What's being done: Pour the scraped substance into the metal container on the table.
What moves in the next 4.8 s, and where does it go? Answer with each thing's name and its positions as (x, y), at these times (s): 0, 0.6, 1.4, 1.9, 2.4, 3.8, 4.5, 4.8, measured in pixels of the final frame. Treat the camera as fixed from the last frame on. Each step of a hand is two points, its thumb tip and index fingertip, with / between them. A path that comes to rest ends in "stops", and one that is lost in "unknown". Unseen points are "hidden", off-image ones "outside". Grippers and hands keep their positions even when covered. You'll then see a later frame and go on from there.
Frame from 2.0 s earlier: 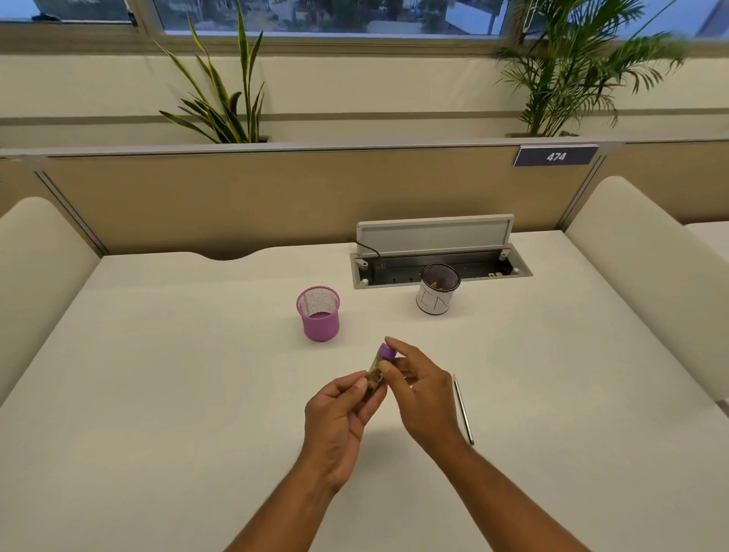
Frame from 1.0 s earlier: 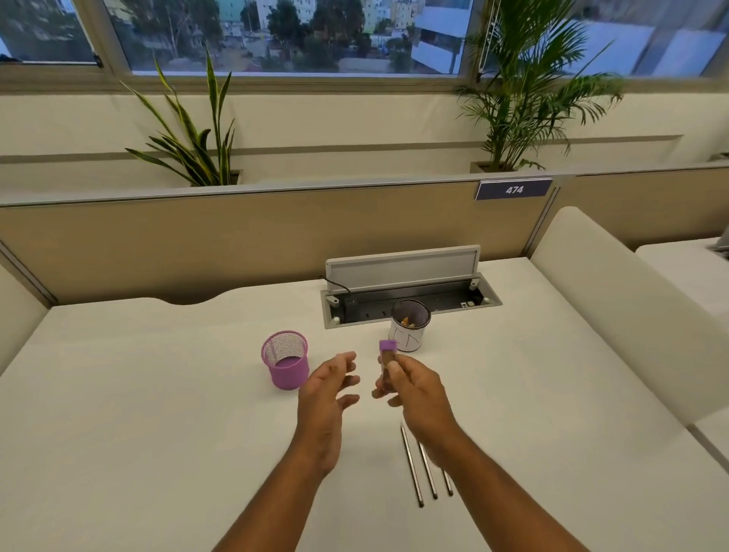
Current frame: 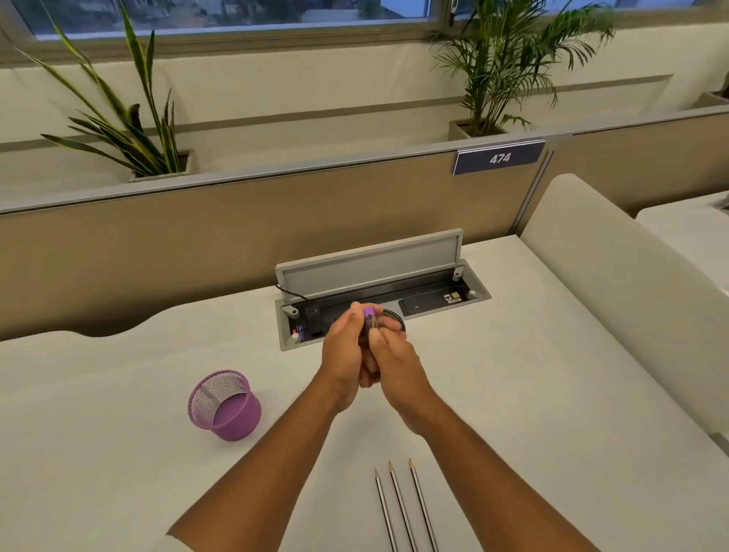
clear vial: (371, 333) (375, 327) (384, 328) (389, 332) (398, 328) (398, 329) (399, 333) (403, 316)
left hand: (351, 305)/(387, 311) (358, 304)/(379, 308) (367, 304)/(385, 301) (360, 305)/(368, 295) (365, 310)/(374, 301) (366, 306)/(375, 298) (365, 311)/(378, 301) (365, 314)/(378, 302)
right hand: (373, 331)/(354, 337) (374, 337)/(366, 340) (386, 335)/(373, 343) (393, 335)/(385, 345) (397, 329)/(393, 339) (395, 328)/(393, 334) (396, 328)/(394, 340) (401, 318)/(398, 324)

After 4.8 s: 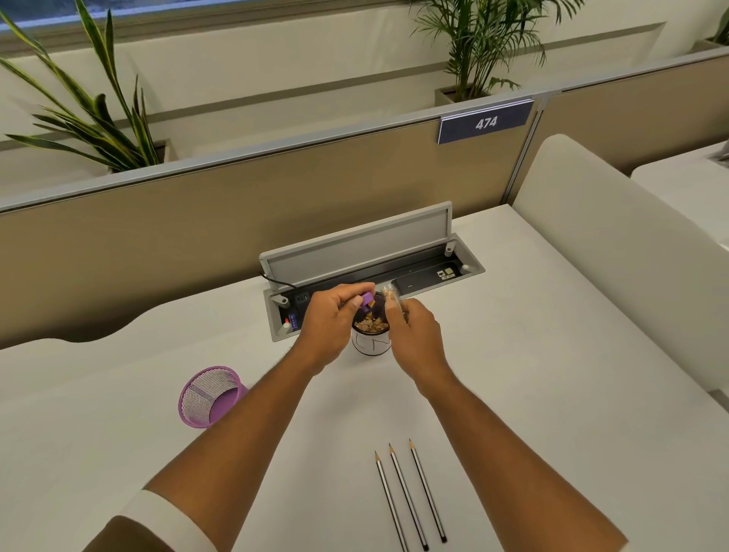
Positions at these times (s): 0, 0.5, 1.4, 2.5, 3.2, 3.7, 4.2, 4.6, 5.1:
clear vial: (393, 297) (391, 289) (386, 292) (393, 311) (383, 299) (369, 302) (377, 299) (380, 297) (387, 301)
purple vial cap: (368, 299) (367, 299) (345, 296) (327, 374) hidden hidden hidden (325, 376) (325, 376)
left hand: (354, 298)/(367, 285) (354, 299)/(366, 285) (333, 291)/(345, 280) (341, 381)/(331, 350) (372, 306)/(369, 289) (371, 307)/(363, 292) (371, 305)/(368, 292) (313, 328)/(314, 306) (335, 385)/(319, 361)
right hand: (391, 299)/(388, 306) (374, 293)/(384, 288) (379, 298)/(387, 296) (386, 306)/(395, 308) (372, 301)/(385, 284) (366, 311)/(383, 263) (367, 300)/(382, 280) (375, 298)/(388, 274) (385, 301)/(396, 282)

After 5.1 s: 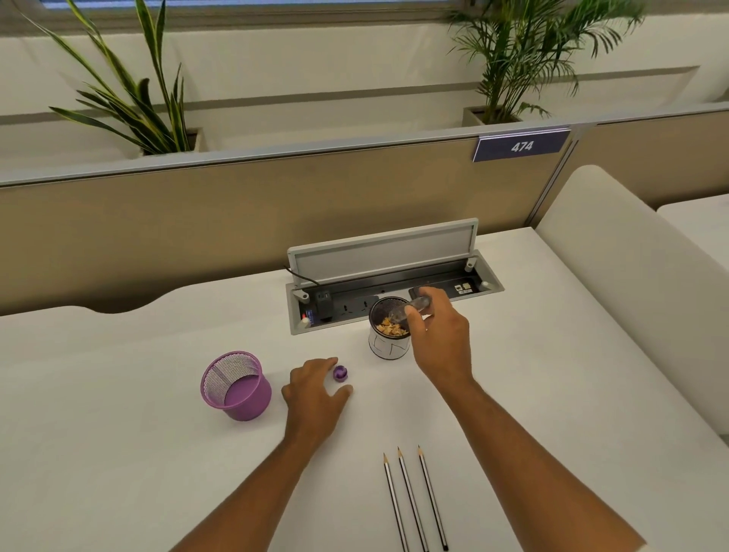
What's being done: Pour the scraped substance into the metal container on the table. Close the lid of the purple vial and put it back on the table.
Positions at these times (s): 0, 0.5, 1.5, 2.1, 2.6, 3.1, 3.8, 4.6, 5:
clear vial: (412, 307) (414, 311) (352, 412) (335, 435) (319, 437) (309, 456) (317, 502) (315, 518) (317, 518)
purple vial cap: (339, 372) (339, 371) (308, 431) (293, 425) (301, 419) (299, 431) (312, 484) stops
left hand: (349, 383)/(335, 359) (345, 378)/(337, 363) (318, 448)/(307, 406) (278, 448)/(286, 428) (330, 491)/(299, 414) (335, 507)/(300, 417) (303, 532)/(270, 460) (278, 540)/(255, 491) (284, 500)/(278, 470)
right hand: (411, 306)/(422, 290) (427, 305)/(432, 299) (356, 423)/(366, 394) (328, 458)/(344, 446) (311, 456)/(313, 447) (299, 476)/(303, 470) (306, 521)/(317, 520) (313, 509)/(332, 510) (426, 465)/(430, 468)

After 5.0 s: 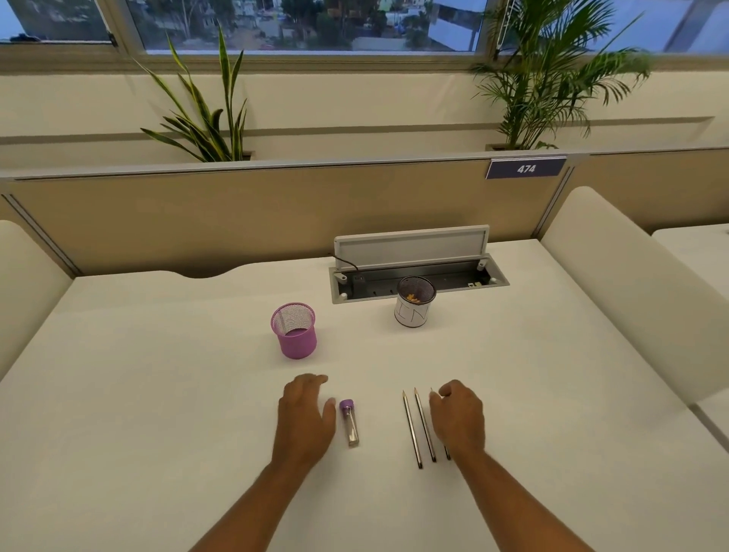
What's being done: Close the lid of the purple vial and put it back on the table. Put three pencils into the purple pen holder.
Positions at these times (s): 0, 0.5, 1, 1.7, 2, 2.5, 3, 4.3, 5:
striped pencil: (412, 430) (412, 430) (415, 427) (384, 338) (288, 295) (283, 310) (285, 310) (290, 317) (290, 317)
striped pencil: (425, 426) (425, 426) (425, 426) (425, 426) (425, 426) hidden hidden (407, 402) (284, 286)
striped pencil: (445, 451) (445, 451) (454, 423) (419, 348) (351, 292) (296, 307) (291, 312) stops
left hand: (329, 404)/(325, 384) (409, 409)/(397, 412) (397, 413)/(395, 413) (370, 326)/(368, 323) (282, 289)/(274, 286) (286, 311)/(278, 309) (286, 314)/(279, 311) (280, 391)/(261, 371) (272, 395)/(263, 379)
right hand: (436, 393)/(439, 397) (439, 404)/(445, 410) (446, 411)/(446, 415) (415, 339)/(417, 336) (351, 285)/(353, 283) (298, 304)/(304, 302) (295, 312)/(301, 309) (414, 404)/(415, 411) (296, 279)/(298, 278)

